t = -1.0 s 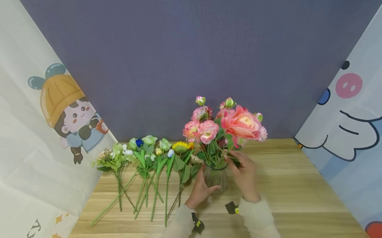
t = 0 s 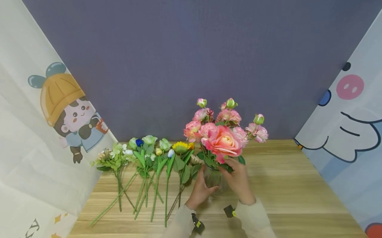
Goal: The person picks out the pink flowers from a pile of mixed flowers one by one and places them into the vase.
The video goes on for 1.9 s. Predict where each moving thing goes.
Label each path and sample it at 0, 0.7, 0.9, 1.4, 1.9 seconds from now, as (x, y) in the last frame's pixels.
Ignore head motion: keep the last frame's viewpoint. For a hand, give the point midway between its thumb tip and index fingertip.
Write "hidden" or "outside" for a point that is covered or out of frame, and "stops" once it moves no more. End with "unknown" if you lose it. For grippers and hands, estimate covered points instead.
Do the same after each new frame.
large pink rose: (223, 143) (222, 148) (214, 153) (211, 151) (212, 150)

